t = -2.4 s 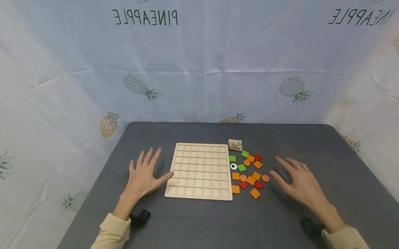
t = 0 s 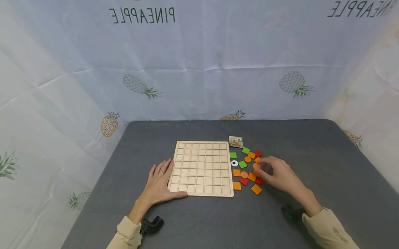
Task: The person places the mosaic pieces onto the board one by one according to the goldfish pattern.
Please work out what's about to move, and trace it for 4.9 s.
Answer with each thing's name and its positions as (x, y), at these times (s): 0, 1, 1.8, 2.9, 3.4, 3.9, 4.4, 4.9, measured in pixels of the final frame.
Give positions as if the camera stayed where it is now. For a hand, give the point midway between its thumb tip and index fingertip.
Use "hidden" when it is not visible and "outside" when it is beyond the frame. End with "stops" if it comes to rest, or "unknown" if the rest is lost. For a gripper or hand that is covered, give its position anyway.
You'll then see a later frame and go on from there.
orange round mosaic piece: (256, 166) (196, 158) (178, 169) stops
right hand: (257, 171) (194, 161) (175, 171) (175, 172) (176, 173) (180, 168) (201, 157) (228, 152)

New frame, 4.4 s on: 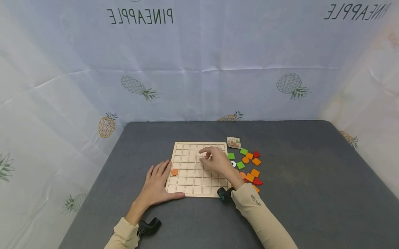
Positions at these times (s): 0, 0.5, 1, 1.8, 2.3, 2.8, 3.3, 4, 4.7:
orange round mosaic piece: (243, 175) (243, 175) (243, 175) (241, 173) (241, 171) (235, 163) (223, 152) (197, 144) (181, 154)
right hand: (199, 157) (226, 153) (237, 172) (239, 175) (239, 174) (235, 166) (221, 155) (195, 146) (178, 156)

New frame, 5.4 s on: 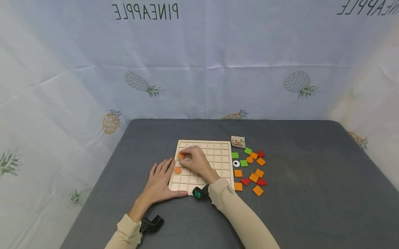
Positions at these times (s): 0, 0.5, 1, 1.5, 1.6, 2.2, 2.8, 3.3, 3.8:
right hand: (178, 157) (178, 157) (178, 157) (177, 157) (177, 157) (177, 157) (177, 158) (180, 153) (194, 148)

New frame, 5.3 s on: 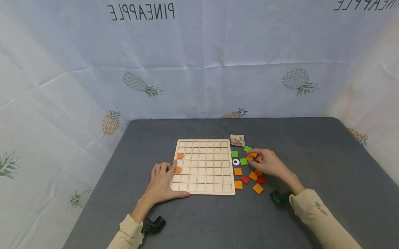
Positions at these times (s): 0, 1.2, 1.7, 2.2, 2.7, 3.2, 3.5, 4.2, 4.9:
yellow-orange round mosaic piece: (249, 158) (248, 157) (237, 157) (213, 160) (198, 165) (183, 173) (183, 176) stops
right hand: (249, 160) (249, 160) (236, 160) (212, 162) (195, 168) (181, 175) (180, 179) stops

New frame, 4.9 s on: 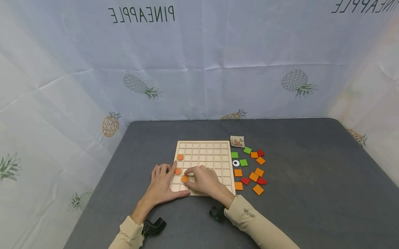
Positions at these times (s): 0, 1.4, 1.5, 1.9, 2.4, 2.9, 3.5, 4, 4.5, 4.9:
red quarter-circle mosaic piece: (262, 181) (262, 181) (262, 181) (262, 181) (262, 181) (262, 181) (258, 177) (242, 171) (219, 171) (202, 174)
right hand: (183, 181) (243, 176) (248, 178) (258, 183) (264, 186) (265, 186) (259, 182) (243, 177) (221, 176) (203, 179)

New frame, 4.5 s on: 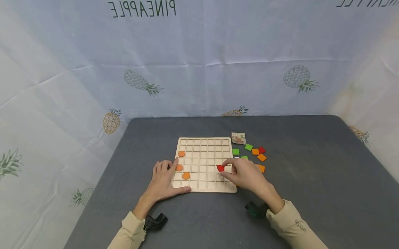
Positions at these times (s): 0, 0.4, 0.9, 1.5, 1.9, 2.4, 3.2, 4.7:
red quarter-circle mosaic piece: (221, 168) (204, 171) (193, 173) stops
right hand: (222, 173) (204, 176) (193, 177) (194, 179) (194, 179) (194, 178) (194, 178) (233, 162)

